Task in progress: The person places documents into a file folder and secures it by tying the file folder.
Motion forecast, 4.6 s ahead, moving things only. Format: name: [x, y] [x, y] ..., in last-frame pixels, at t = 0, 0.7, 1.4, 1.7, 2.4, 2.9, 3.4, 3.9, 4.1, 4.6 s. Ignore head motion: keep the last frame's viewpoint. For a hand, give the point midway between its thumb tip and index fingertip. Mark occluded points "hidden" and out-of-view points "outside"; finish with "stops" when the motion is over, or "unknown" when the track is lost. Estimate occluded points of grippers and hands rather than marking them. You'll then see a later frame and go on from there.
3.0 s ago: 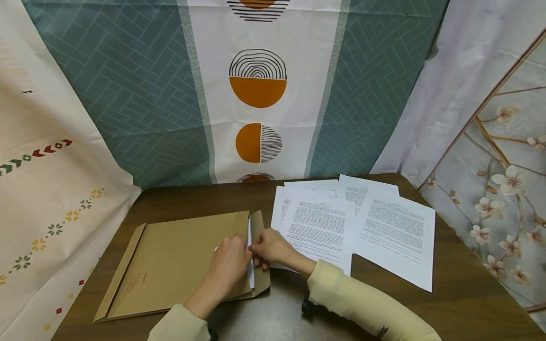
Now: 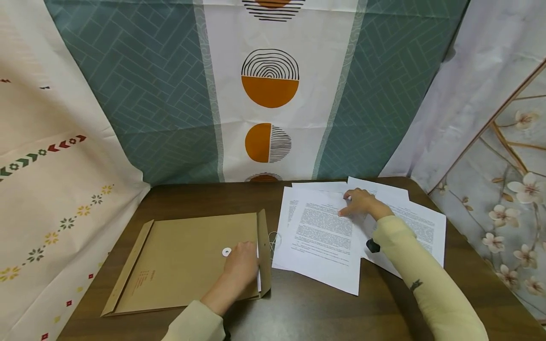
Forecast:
printed white paper sheet: [324, 235] [323, 232] [322, 232] [326, 229] [338, 218] [354, 210] [363, 187] [344, 181] [336, 172] [333, 150]
right hand: [340, 205] [343, 205] [343, 204] [350, 201] [365, 195] [385, 186] [404, 176] [385, 172] [375, 166] [373, 146]

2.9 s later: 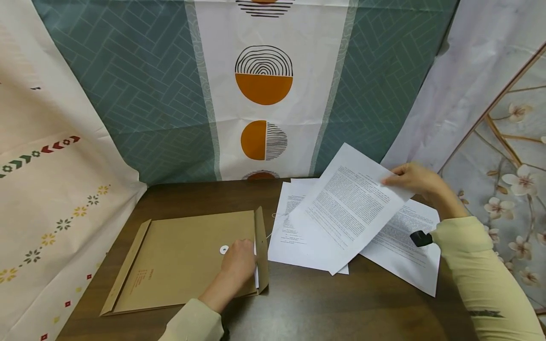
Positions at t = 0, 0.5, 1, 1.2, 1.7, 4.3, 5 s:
printed white paper sheet: [349, 206] [357, 183] [338, 177] [331, 169] [328, 147] [390, 133] [358, 176]
right hand: [380, 182] [399, 171] [380, 167] [370, 162] [368, 142] [439, 131] [408, 169]

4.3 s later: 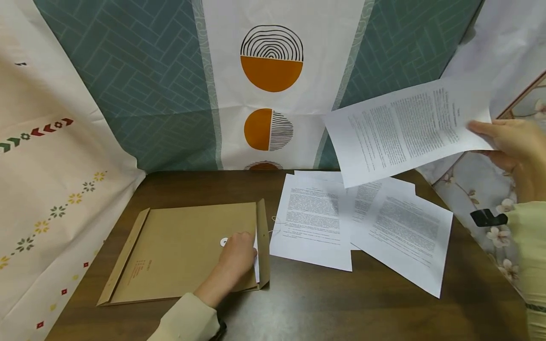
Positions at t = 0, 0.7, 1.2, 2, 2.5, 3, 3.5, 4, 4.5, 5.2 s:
printed white paper sheet: [405, 128] [369, 173] [339, 194] [313, 212] [306, 213] [307, 214] [310, 212] [309, 212] [304, 215] [284, 229]
right hand: [461, 127] [425, 167] [383, 179] [352, 191] [342, 197] [344, 198] [348, 201] [348, 200] [345, 200] [320, 224]

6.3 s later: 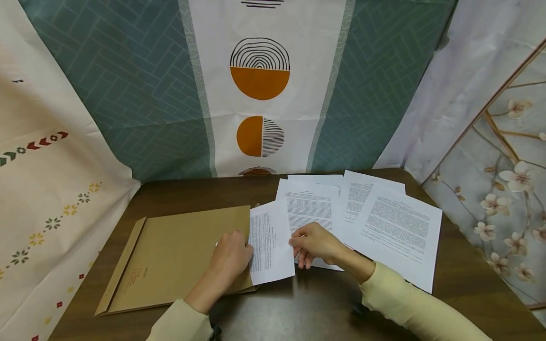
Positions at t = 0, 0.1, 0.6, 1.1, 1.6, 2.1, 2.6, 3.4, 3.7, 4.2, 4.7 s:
right hand: [287, 246] [282, 248] [265, 246] [264, 255] [262, 258] [255, 258] [256, 258] [259, 251] [273, 240] [297, 218] [311, 193]

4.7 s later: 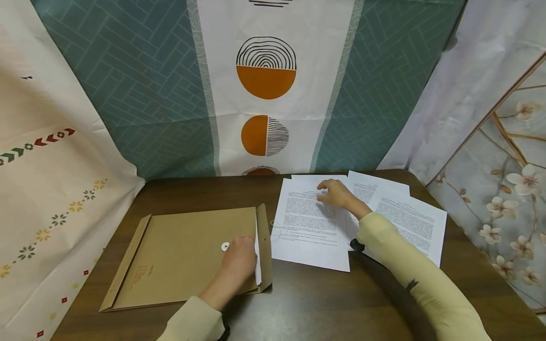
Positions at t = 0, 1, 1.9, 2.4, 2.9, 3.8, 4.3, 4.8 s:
printed white paper sheet: [311, 221] [311, 221] [311, 220] [311, 222] [315, 208] [374, 185] [378, 176] [364, 172]
right hand: [315, 193] [313, 190] [317, 188] [315, 189] [331, 177] [406, 172] [425, 169] [412, 169]

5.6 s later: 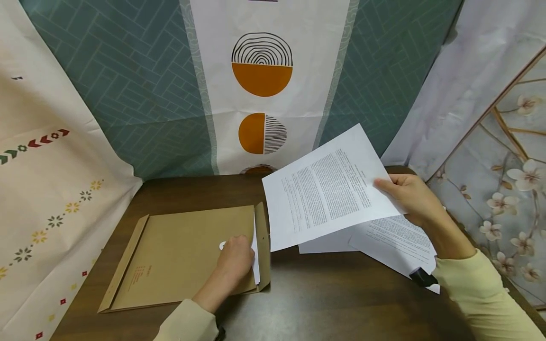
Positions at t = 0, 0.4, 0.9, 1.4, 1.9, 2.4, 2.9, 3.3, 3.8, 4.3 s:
printed white paper sheet: [328, 190] [315, 196] [309, 209] [307, 219] [297, 226] [285, 231] [272, 239] [265, 241] [261, 242] [260, 243]
right hand: [368, 183] [355, 189] [348, 200] [343, 212] [335, 222] [322, 226] [301, 235] [289, 241] [279, 245] [290, 245]

